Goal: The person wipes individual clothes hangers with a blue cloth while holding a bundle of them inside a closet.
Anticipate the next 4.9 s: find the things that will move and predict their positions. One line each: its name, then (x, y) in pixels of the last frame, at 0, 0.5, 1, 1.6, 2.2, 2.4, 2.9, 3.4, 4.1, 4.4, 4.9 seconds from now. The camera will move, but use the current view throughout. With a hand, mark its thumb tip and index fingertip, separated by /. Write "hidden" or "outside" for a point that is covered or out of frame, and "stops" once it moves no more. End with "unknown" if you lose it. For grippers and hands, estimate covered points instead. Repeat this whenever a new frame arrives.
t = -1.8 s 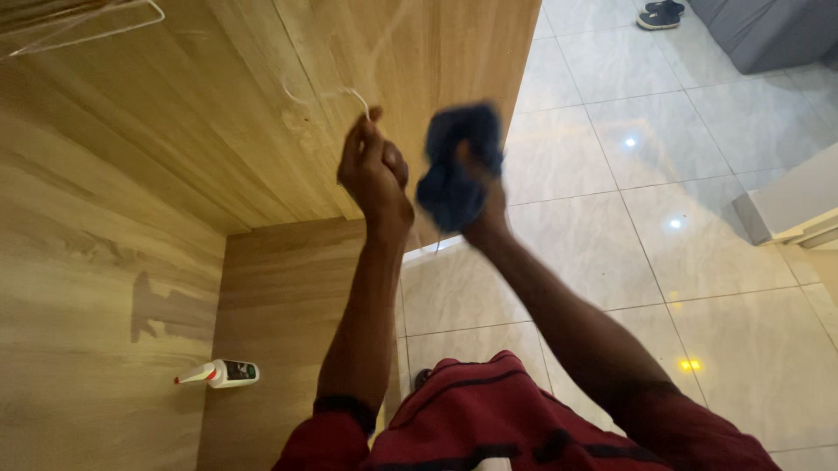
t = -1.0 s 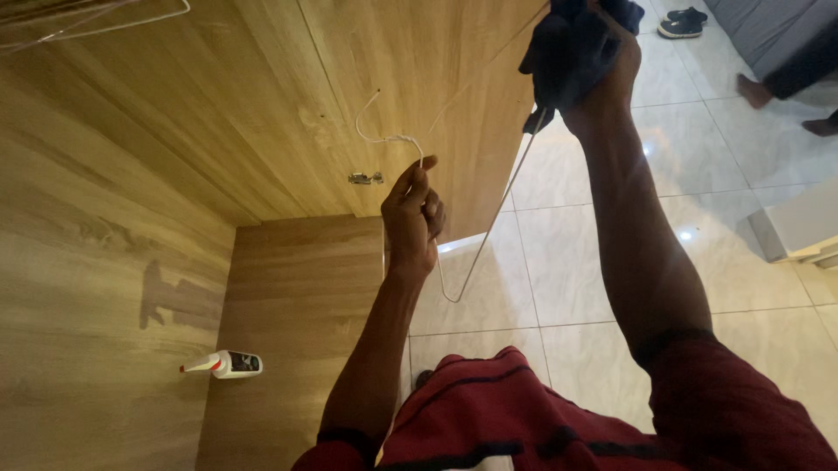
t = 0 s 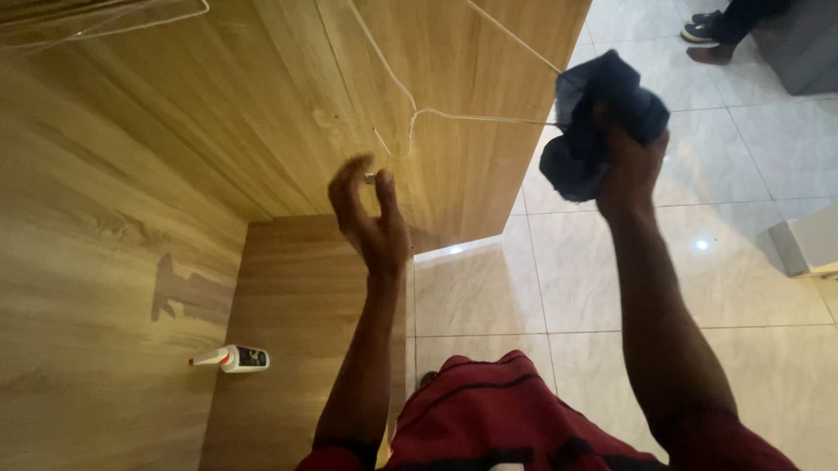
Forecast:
blue cloth: (597, 120) (609, 106) (626, 115) (591, 114) (534, 146) (481, 181) (559, 114) (585, 107) (482, 170) (493, 168) (483, 199)
white wire hanger: (465, 65) (425, 127) (448, 131) (397, 119) (454, 111) (459, 107) (453, 96) (453, 113) (446, 106) (463, 99) (450, 97)
left hand: (391, 173)/(377, 157) (439, 187)/(433, 197) (459, 207)/(449, 194) (436, 186)/(436, 190) (474, 194)/(480, 188) (463, 199)/(473, 180) (475, 186)/(482, 180) (470, 195)/(477, 198) (468, 193)/(475, 191) (461, 187)/(471, 190) (460, 189)/(468, 163)
right hand: (599, 110)/(597, 110) (623, 93)/(623, 87) (652, 97)/(636, 87) (632, 108)/(600, 91) (550, 125)/(527, 131) (495, 155)/(485, 152) (555, 105)/(543, 104) (571, 108)/(566, 102) (498, 145)/(486, 152) (500, 143)/(499, 152) (484, 190)/(480, 181)

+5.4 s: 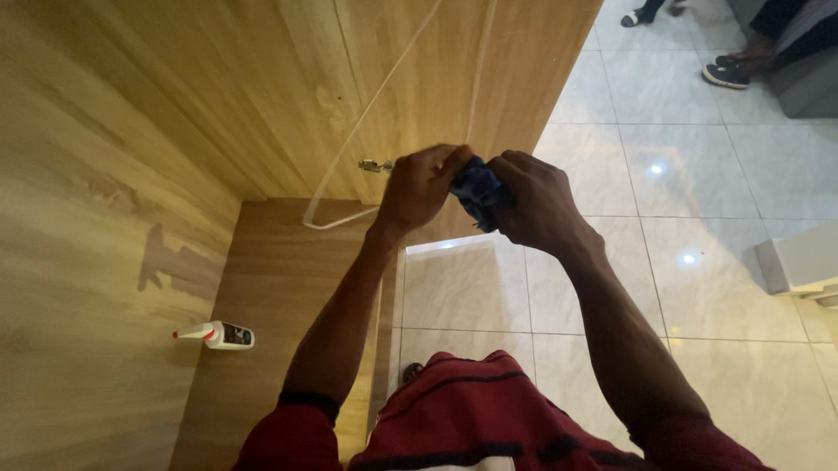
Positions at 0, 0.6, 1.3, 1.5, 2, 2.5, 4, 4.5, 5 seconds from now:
blue cloth: (479, 191) (576, 144) (534, 160) (502, 126) (549, 124) (570, 133) (565, 103) (581, 87) (586, 129)
white wire hanger: (412, 118) (393, 156) (363, 157) (375, 150) (386, 142) (395, 152) (522, 151) (477, 176) (468, 182)
left hand: (467, 145)/(467, 148) (446, 141)/(455, 141) (416, 124)/(428, 126) (439, 129)/(451, 130) (440, 124)/(450, 127) (462, 141)/(472, 144) (489, 199)/(502, 176) (422, 158)/(434, 157) (413, 139)/(426, 141)
right hand: (491, 196)/(490, 178) (578, 126)/(574, 114) (531, 149)/(519, 140) (498, 125)/(492, 107) (539, 127)/(528, 118) (575, 118)/(565, 126) (583, 66)/(567, 73) (598, 58)/(571, 72) (606, 105)/(574, 114)

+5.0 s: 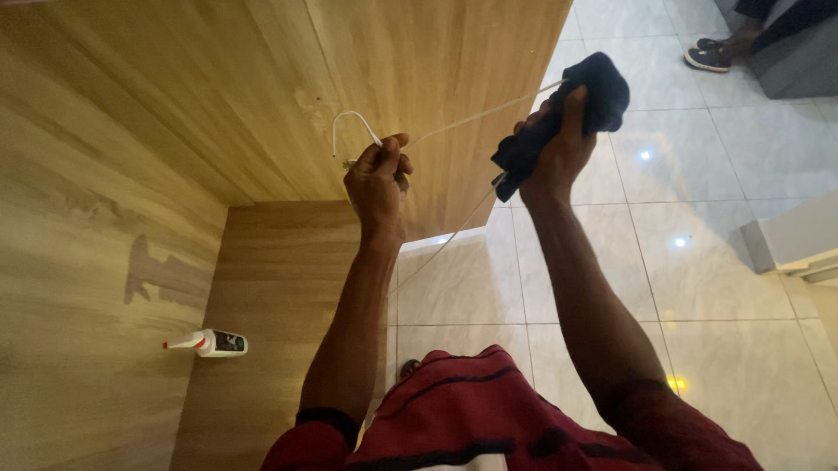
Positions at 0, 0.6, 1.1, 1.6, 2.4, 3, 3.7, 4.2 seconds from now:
blue cloth: (566, 115) (596, 75) (540, 80) (438, 231) (421, 232) (245, 168) outside outside
white wire hanger: (452, 177) (463, 157) (452, 155) (382, 83) (340, 155) outside outside outside
left hand: (393, 138)/(407, 139) (396, 135)/(413, 137) (398, 138)/(414, 137) (319, 61)/(333, 49) (309, 158)/(316, 143) outside outside outside
right hand: (583, 89)/(553, 100) (633, 39)/(599, 38) (561, 19)/(534, 31) (451, 184)/(437, 196) (405, 223)/(409, 208) (207, 167)/(209, 148) outside outside

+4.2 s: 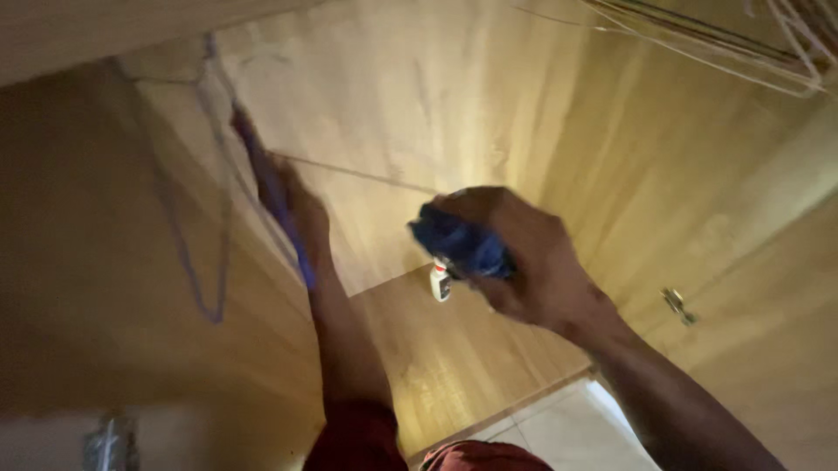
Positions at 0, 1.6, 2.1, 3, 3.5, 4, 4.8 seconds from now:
blue cloth: (461, 243) (785, 281) outside outside outside outside outside
pink notched wire hanger: hidden (534, 30) (646, 210) outside outside outside outside
left hand: (309, 155)/(301, 131) outside (736, 180)/(739, 159) outside outside outside outside
right hand: (447, 263)/(446, 203) (763, 250)/(800, 220) (807, 230)/outside outside outside outside outside

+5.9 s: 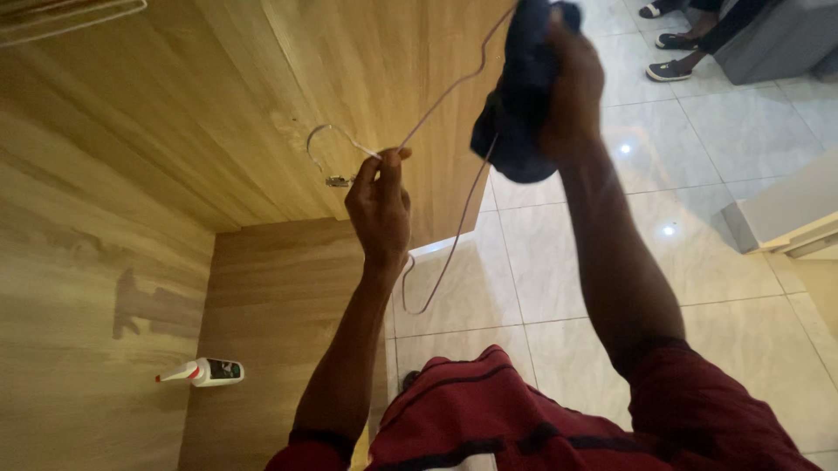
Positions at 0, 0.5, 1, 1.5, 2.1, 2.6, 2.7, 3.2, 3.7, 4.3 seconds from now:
blue cloth: (521, 98) (452, 257) (495, 123) (466, 194) (449, 234) (566, 144) (564, 146) (497, 125) (464, 199) (504, 156)
pink notched wire hanger: (443, 177) (421, 116) (444, 170) (447, 115) (399, 102) (418, 135) (430, 150) (443, 208) (432, 230) (459, 204)
left hand: (390, 151)/(405, 151) (372, 86)/(388, 85) (400, 135)/(418, 132) (404, 86)/(416, 78) (346, 92)/(350, 73) (317, 185)/(315, 183) (371, 180)/(356, 170) (443, 129)/(455, 140) (413, 118)/(426, 127) (462, 144)/(464, 149)
right hand: (564, 21)/(525, 32) (463, 187)/(454, 177) (518, 59)/(508, 58) (482, 149)/(473, 141) (476, 181)/(467, 182) (550, 88)/(549, 90) (528, 102)/(534, 98) (508, 82)/(499, 55) (453, 193)/(442, 156) (502, 115)/(524, 68)

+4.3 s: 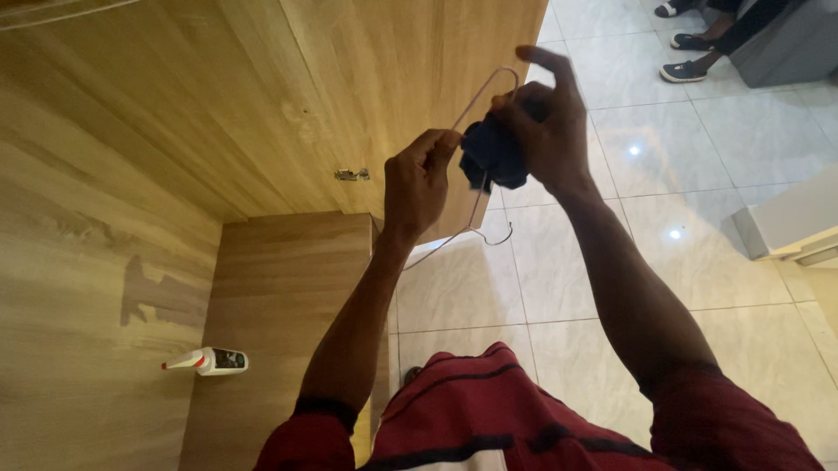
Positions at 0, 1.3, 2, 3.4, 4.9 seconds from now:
blue cloth: (498, 147) (478, 173) (479, 188) (486, 175) (458, 165)
pink notched wire hanger: (452, 196) (446, 222) (435, 199) (416, 178) (366, 171)
left hand: (454, 134)/(457, 139) (447, 123)/(456, 129) (386, 114)/(406, 118) (462, 170)/(469, 152) (402, 145)/(423, 129)
right hand: (496, 103)/(519, 54) (501, 156)/(462, 133) (512, 173)/(481, 167) (488, 161)/(494, 141) (442, 181)/(445, 162)

